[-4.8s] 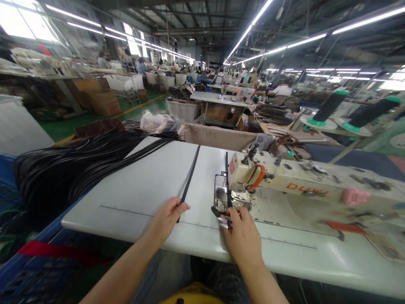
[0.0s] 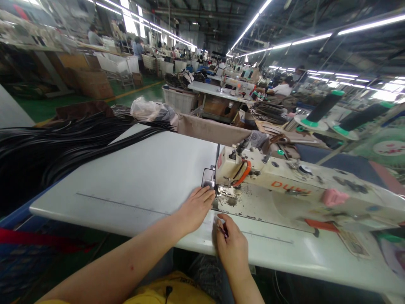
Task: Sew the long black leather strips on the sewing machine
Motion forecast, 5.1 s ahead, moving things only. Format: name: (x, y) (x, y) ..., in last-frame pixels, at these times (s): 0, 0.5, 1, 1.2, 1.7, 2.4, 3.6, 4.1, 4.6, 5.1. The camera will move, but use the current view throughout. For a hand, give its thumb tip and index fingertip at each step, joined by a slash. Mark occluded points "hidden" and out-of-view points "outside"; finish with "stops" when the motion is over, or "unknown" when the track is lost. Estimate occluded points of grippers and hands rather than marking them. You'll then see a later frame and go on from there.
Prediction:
long black leather strip: (216, 162) (217, 155) (218, 152) (218, 152) (203, 152) (199, 158) (189, 185) (179, 190) (175, 196) (170, 197)
pink thread snips: (223, 229) (223, 229) (222, 229) (222, 229) (222, 230) (221, 231) (228, 234) outside outside outside
left hand: (210, 204)/(216, 196) (210, 200)/(216, 193) (209, 197)/(215, 193) (211, 185)/(216, 181) (213, 182)/(216, 178) (209, 187)/(211, 188) (210, 213)/(214, 202) (214, 218)/(218, 211) (215, 220)/(215, 207) (213, 218)/(214, 207)
right hand: (220, 223)/(217, 216) (221, 225)/(217, 217) (221, 226)/(217, 219) (223, 226)/(217, 219) (222, 228)/(217, 222) (222, 230)/(217, 223) (225, 228)/(218, 223) (267, 262)/(255, 259) outside unknown

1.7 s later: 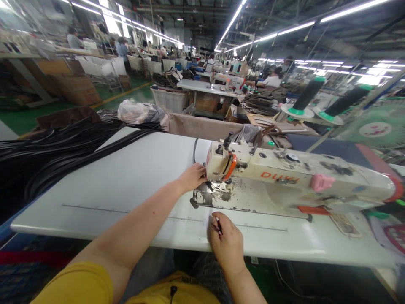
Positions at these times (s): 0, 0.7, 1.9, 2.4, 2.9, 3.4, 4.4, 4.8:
long black leather strip: (194, 150) (191, 156) (181, 184) (172, 190) (167, 197) (162, 198) (196, 232) (196, 232)
pink thread snips: (217, 225) (216, 226) (223, 229) (288, 295) outside outside outside outside
left hand: (207, 179)/(209, 175) (203, 185)/(204, 185) (204, 210)/(209, 199) (209, 215)/(212, 207) (210, 216)/(210, 204) stops
right hand: (217, 224)/(212, 218) (217, 226)/(211, 220) (219, 223)/(213, 219) (263, 252)/(252, 250) outside unknown

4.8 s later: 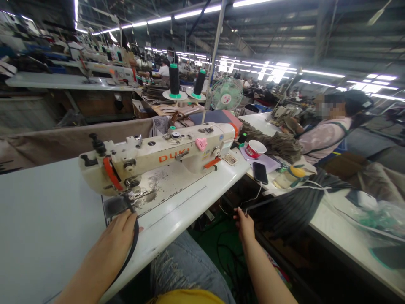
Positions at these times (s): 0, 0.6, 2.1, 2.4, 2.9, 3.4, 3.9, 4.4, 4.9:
long black leather strip: (130, 253) (131, 261) (147, 223) (122, 197) (112, 182) (105, 172) (103, 166) (107, 160) (111, 160)
long black leather strip: (282, 195) (226, 184) (147, 217) (149, 214) (148, 219) (150, 221) (153, 221) (121, 247) (123, 236)
pink thread snips: (246, 214) (228, 204) (186, 210) (186, 209) (185, 211) (184, 215) (182, 217) (161, 237) (154, 230)
left hand: (138, 228)/(137, 215) (137, 224)/(141, 213) (138, 217)/(141, 210) (138, 217)/(141, 210) (140, 217)/(140, 210) (130, 215)/(134, 205) (125, 214)/(132, 203) (122, 188)/(123, 178) (124, 183)/(125, 172)
right hand: (237, 206)/(234, 210) (218, 199)/(219, 200) (173, 213)/(177, 204) (173, 212)/(178, 204) (171, 213)/(175, 206) (169, 215)/(173, 207) (169, 217)/(172, 210) (146, 238)/(145, 224) (142, 230)/(140, 219)

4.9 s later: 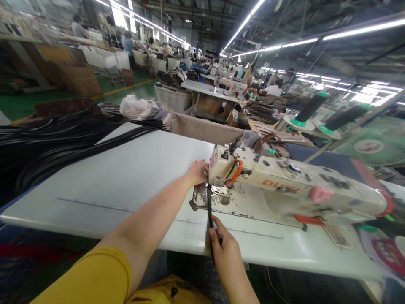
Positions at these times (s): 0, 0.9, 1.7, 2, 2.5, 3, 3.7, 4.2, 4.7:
long black leather strip: (212, 154) (206, 150) (174, 159) (165, 161) (159, 164) (164, 168) (64, 154) hidden hidden
long black leather strip: (211, 225) (211, 216) (207, 205) (207, 205) (207, 205) (209, 200) stops
pink thread snips: (218, 236) (223, 230) (192, 209) (185, 204) (178, 203) (207, 223) hidden hidden hidden
left hand: (210, 175)/(214, 168) (206, 164)/(203, 168) (177, 186)/(173, 185) (167, 195)/(164, 193) (160, 205)/(158, 203) (155, 203)/(155, 202) outside unknown
right hand: (212, 227)/(210, 214) (217, 223)/(216, 211) (188, 206)/(186, 212) (183, 198)/(179, 208) (177, 202)/(179, 211) (211, 221)/(209, 204) (209, 217)/(210, 203) unknown

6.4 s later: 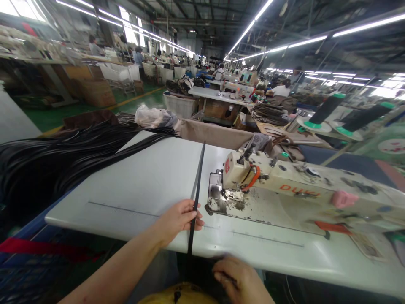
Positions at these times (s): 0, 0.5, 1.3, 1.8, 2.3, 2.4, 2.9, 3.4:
long black leather strip: (194, 218) (187, 210) (166, 210) (166, 210) (165, 210) (165, 211) (172, 220) (184, 225)
pink thread snips: (229, 278) (250, 223) (238, 197) (238, 197) (238, 198) (237, 198) (255, 216) (257, 216)
left hand: (201, 211)/(200, 207) (195, 187)/(189, 181) (174, 180)/(176, 180) (174, 182)/(176, 182) (174, 183)/(177, 180) (176, 184)/(178, 179) (179, 198)/(179, 187) (186, 231)/(191, 213)
right hand: (221, 273)/(212, 274) (242, 220)/(241, 215) (236, 195)/(236, 199) (236, 194)/(237, 197) (239, 195)/(241, 199) (238, 196)/(241, 200) (250, 212)/(253, 216) (254, 215)/(261, 210)

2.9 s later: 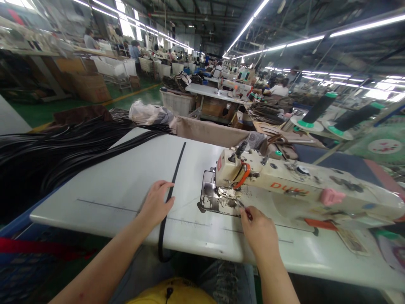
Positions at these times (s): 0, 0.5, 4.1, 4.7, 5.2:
long black leather strip: (165, 217) (174, 225) (189, 211) stops
pink thread snips: (247, 213) (248, 213) (258, 219) stops
metal bobbin case: hidden hidden (149, 264) (207, 227) (208, 220)
empty metal bobbin: hidden hidden hidden (210, 228) (217, 222)
left hand: (172, 195)/(173, 184) (178, 228)/(183, 210) (154, 253)/(153, 276) (203, 227)/(212, 218) (205, 224)/(212, 214)
right hand: (242, 209)/(245, 213) (246, 212)/(253, 207) (239, 217)/(239, 218) (215, 227)/(204, 225) (223, 221)/(218, 214)

